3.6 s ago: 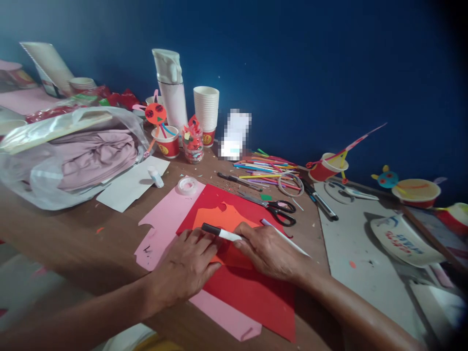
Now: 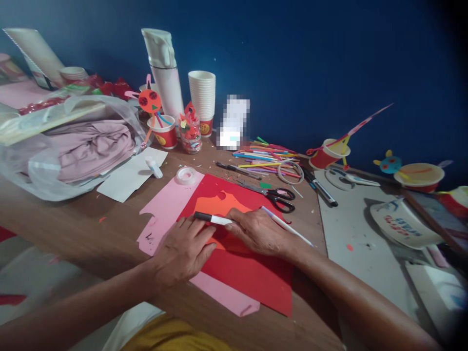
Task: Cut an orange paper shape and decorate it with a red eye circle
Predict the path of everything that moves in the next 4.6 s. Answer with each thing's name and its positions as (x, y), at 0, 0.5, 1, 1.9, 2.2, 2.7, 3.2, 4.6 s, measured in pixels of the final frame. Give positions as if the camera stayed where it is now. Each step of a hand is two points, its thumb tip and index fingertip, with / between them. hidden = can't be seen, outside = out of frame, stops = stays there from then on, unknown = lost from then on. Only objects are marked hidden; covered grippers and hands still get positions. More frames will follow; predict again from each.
white marker pen: (222, 221) (227, 215) (236, 207) (248, 193) (256, 185) (271, 184) (254, 203) (258, 215)
black marker cap: (203, 216) (208, 208) (213, 199) hidden hidden hidden hidden hidden
left hand: (212, 240)/(216, 227) (199, 232)/(207, 226) (220, 205)/(224, 204) (179, 314)/(176, 309) (229, 325)/(211, 319) (230, 284)/(214, 290) (216, 267)/(204, 277) (228, 259)/(214, 264)
right hand: (228, 225)/(229, 224) (232, 221)/(230, 224) (238, 213)/(237, 212) (261, 196)/(258, 197) (260, 196)/(246, 177) (267, 176)/(252, 180) (241, 199)/(235, 203) (237, 212)/(240, 217)

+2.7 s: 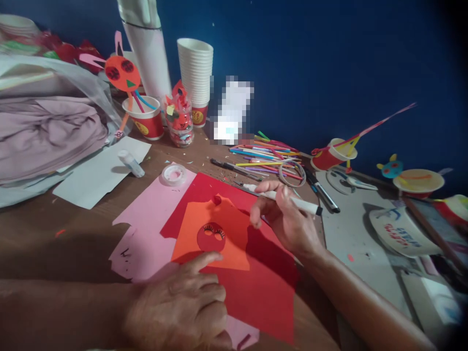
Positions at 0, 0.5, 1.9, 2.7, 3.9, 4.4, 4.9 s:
white marker pen: (284, 198) (257, 215) (260, 228) (255, 233) (258, 233) (261, 229) (253, 226)
left hand: (228, 327)/(208, 329) (210, 297)/(194, 312) (225, 287)/(207, 291) (221, 291)/(211, 302) stops
right hand: (279, 189)/(257, 190) (241, 209)/(234, 213) (235, 224)/(239, 229) (228, 226)/(232, 234) (232, 226)/(236, 233) (235, 224)/(240, 231) (232, 222)/(234, 224)

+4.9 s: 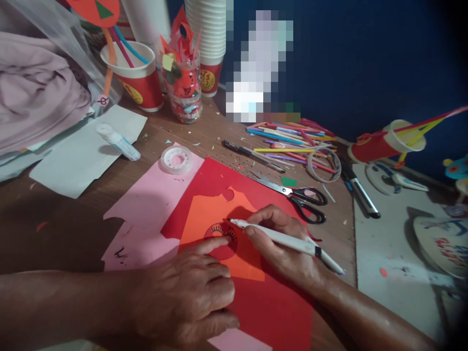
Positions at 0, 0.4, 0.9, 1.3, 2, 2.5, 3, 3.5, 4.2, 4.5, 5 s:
white marker pen: (276, 236) (272, 241) (272, 243) (272, 242) (272, 243) (269, 241) (270, 243) (284, 227) (261, 250) (253, 247) (251, 244)
left hand: (233, 317)/(219, 324) (239, 312)/(213, 313) (240, 307)/(216, 315) (240, 307)/(215, 316) (240, 310)/(216, 318) (240, 307)/(217, 317) (233, 310)/(214, 316) (207, 261)/(224, 254) (209, 258)/(221, 247) (209, 255)/(222, 245) (215, 256)/(224, 241)
right hand: (248, 227)/(250, 229) (246, 231)/(249, 237) (244, 233)/(247, 239) (244, 232)/(249, 238) (245, 233)/(248, 239) (242, 233)/(246, 238) (243, 232)/(247, 238) (260, 218)/(258, 214) (241, 246)/(236, 233) (227, 269)/(233, 233) (231, 256)/(233, 230)

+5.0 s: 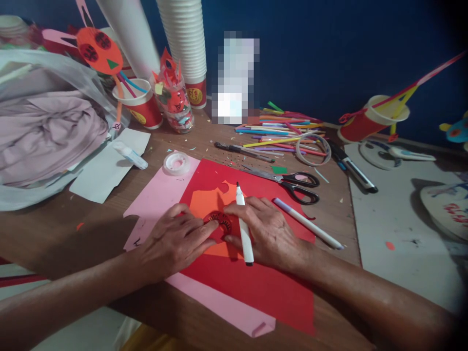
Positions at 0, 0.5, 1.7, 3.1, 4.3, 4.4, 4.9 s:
white marker pen: (244, 224) (243, 224) (243, 224) (254, 211) (251, 216) stops
left hand: (214, 238)/(220, 224) (200, 230)/(214, 225) (200, 227)/(214, 223) (201, 224)/(210, 227) stops
right hand: (227, 237)/(226, 214) (228, 236)/(225, 213) (228, 237)/(225, 214) (233, 210)/(231, 212) (230, 213)/(228, 218) stops

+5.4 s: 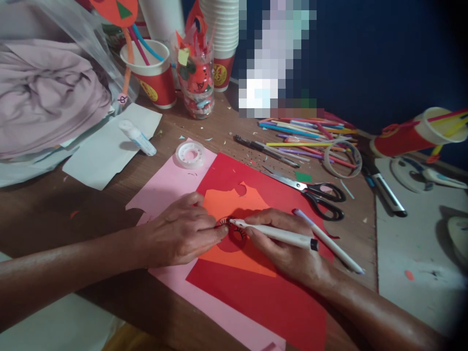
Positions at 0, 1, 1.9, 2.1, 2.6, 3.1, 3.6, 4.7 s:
white marker pen: (273, 233) (296, 215) (292, 224) (291, 224) (288, 223) (281, 282) (274, 281) (275, 274)
left hand: (216, 229)/(220, 235) (215, 230)/(230, 229) (215, 241)/(237, 244) (222, 244)/(243, 242) (225, 244)/(236, 235) (225, 245)/(224, 249) (229, 245)/(230, 243) (229, 245)/(232, 243)
right hand: (247, 227)/(243, 231) (271, 209)/(273, 203) (264, 215)/(268, 215) (264, 215)/(267, 215) (261, 216)/(264, 216) (255, 268)/(245, 252) (254, 266)/(241, 257) (255, 261)/(242, 255)

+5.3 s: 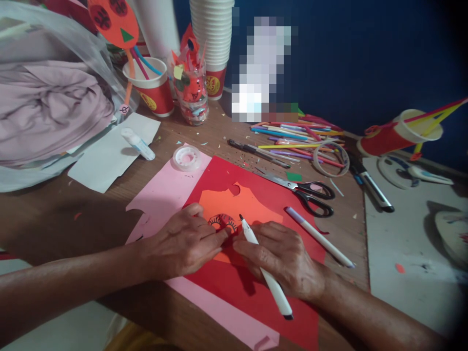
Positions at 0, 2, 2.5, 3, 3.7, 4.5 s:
white marker pen: (264, 266) (272, 223) (276, 223) (275, 224) (278, 223) (283, 215)
left hand: (221, 240)/(225, 241) (221, 236)/(226, 236) (222, 238)/(229, 237) (221, 238)/(230, 237) (222, 238)/(231, 235) (221, 238)/(231, 234)
right hand: (247, 254)/(235, 249) (244, 219)/(250, 225) (247, 218)/(253, 226) (248, 220)/(254, 226) (250, 219)/(256, 226) (253, 211)/(261, 219)

